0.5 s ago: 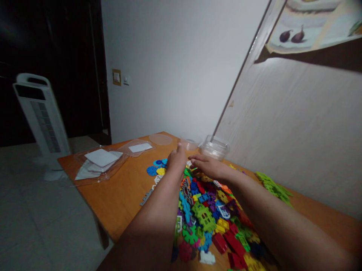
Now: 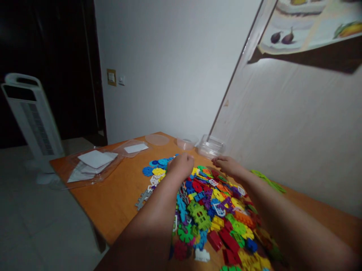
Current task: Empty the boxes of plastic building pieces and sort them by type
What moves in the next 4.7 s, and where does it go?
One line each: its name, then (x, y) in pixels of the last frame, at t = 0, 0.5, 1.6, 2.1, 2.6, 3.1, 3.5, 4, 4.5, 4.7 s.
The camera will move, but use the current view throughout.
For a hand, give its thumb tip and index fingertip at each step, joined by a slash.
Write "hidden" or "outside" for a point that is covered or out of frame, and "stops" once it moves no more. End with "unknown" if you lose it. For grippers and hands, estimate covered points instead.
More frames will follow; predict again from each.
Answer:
purple triangle piece: hidden hidden (209, 201) (222, 179) (228, 163) (221, 167) stops
left hand: (192, 157)/(190, 162) (195, 170)/(197, 173) (202, 168)/(202, 174) (201, 166)/(202, 171) (187, 151)/(188, 154) (186, 150)/(186, 153) (189, 151)/(190, 154) (203, 159)/(201, 165) (205, 161)/(203, 167) (208, 162)/(206, 168)
right hand: (215, 162)/(210, 163) (208, 179)/(207, 181) (215, 208)/(206, 198) (221, 182)/(219, 185) (226, 165)/(229, 169) (228, 166)/(227, 164) (233, 179)/(233, 181) (223, 214)/(221, 196) (230, 202)/(223, 192) (235, 195)/(228, 191)

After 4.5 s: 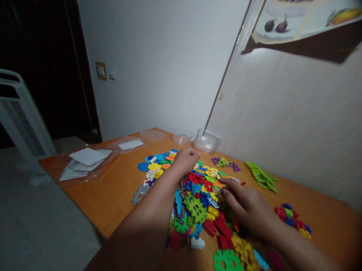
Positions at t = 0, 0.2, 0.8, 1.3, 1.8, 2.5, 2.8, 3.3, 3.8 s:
purple triangle piece: (219, 200) (219, 200) (224, 195) (232, 164) (215, 159) stops
light blue triangle piece: (179, 201) (179, 201) (179, 201) (179, 201) (179, 201) (179, 201) (185, 187) (234, 160) (228, 162)
left hand: (200, 154)/(198, 161) (203, 156)/(201, 162) (208, 156)/(206, 161) (199, 151)/(199, 156) (194, 148)/(194, 152) (185, 140)/(189, 147) (185, 140)/(188, 146) (197, 147)/(196, 154) (206, 153)/(202, 162)
right hand: (224, 192)/(218, 184) (229, 186)/(223, 182) (227, 200)/(228, 203) (232, 161)/(234, 164) (222, 155)/(222, 159) (177, 210)/(188, 205) (194, 198)/(198, 202) (235, 163)/(236, 167) (228, 161)/(230, 166)

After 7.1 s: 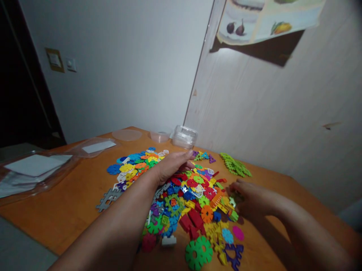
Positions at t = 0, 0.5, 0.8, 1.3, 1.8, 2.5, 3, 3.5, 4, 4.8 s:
lime green square lattice piece: (235, 199) (237, 185) (239, 178) (241, 168) stops
small lime green block: (234, 216) (234, 216) (234, 216) (234, 216) (233, 214) (245, 202) (236, 201) (272, 188) (262, 196) hidden
small orange block: hidden hidden hidden hidden hidden (233, 198) (234, 210) (235, 222) stops
left hand: (193, 151)/(195, 159) (188, 146)/(188, 153) (181, 141)/(182, 148) (178, 138)/(180, 147) (194, 152)/(189, 161) (199, 163)/(192, 168) (205, 172)/(199, 174) (203, 173)/(196, 174) stops

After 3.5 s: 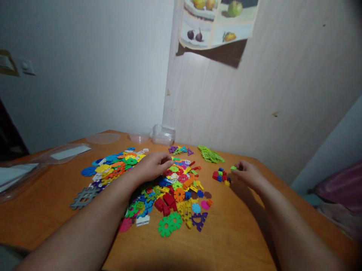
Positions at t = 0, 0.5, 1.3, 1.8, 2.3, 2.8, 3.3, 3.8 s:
small lime green block: (234, 168) (229, 176) hidden hidden hidden hidden hidden hidden
small orange block: hidden hidden hidden hidden hidden (187, 185) (220, 159) (231, 176)
right hand: (231, 172)/(235, 171) (233, 182)/(232, 181) (216, 209)/(212, 201) (231, 170)/(230, 169) (225, 169)/(221, 166) (193, 188)/(186, 183) (221, 163)/(219, 161) (234, 171)/(232, 171)

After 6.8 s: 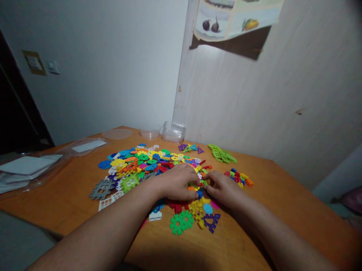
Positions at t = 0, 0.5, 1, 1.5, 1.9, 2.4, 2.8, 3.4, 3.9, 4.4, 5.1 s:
small lime green block: (205, 183) (223, 170) hidden hidden hidden hidden hidden hidden hidden hidden hidden
small dark blue block: (199, 194) (199, 194) (199, 194) (199, 194) (223, 170) (233, 172) hidden hidden hidden hidden hidden
small yellow block: hidden (209, 183) (209, 183) (209, 183) (209, 183) (209, 183) (209, 183) (235, 169) (235, 170) hidden hidden
left hand: (196, 196)/(199, 190) (197, 197)/(197, 196) (196, 185)/(200, 187) (191, 181)/(195, 181) (194, 181)/(195, 180) (197, 196)/(196, 181) (189, 183)/(189, 181) (187, 174)/(184, 175) (180, 157)/(181, 156) (166, 141)/(167, 143) (154, 134)/(153, 136)
right hand: (207, 187)/(204, 181) (223, 173)/(225, 171) (239, 172)/(239, 170) (203, 193)/(206, 191) (223, 171)/(223, 173) (233, 171)/(236, 174) (210, 187)/(215, 187) (234, 173)/(232, 171) (236, 173)/(235, 169) (202, 188)/(199, 187) (228, 187)/(229, 185)

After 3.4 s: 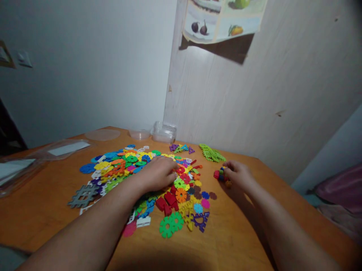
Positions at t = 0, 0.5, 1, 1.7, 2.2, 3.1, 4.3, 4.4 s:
left hand: (177, 175)/(175, 176) (170, 158)/(171, 157) (156, 142)/(156, 144) (143, 136)/(142, 137) (140, 136)/(141, 137) (140, 136)/(140, 138) (136, 135)/(137, 138) (137, 136)/(138, 138)
right hand: (224, 172)/(221, 171) (225, 172)/(224, 168) (193, 188)/(190, 187) (218, 186)/(219, 184) (205, 217)/(190, 210) (200, 212)/(198, 213) (185, 151)/(189, 154) (184, 151)/(188, 154)

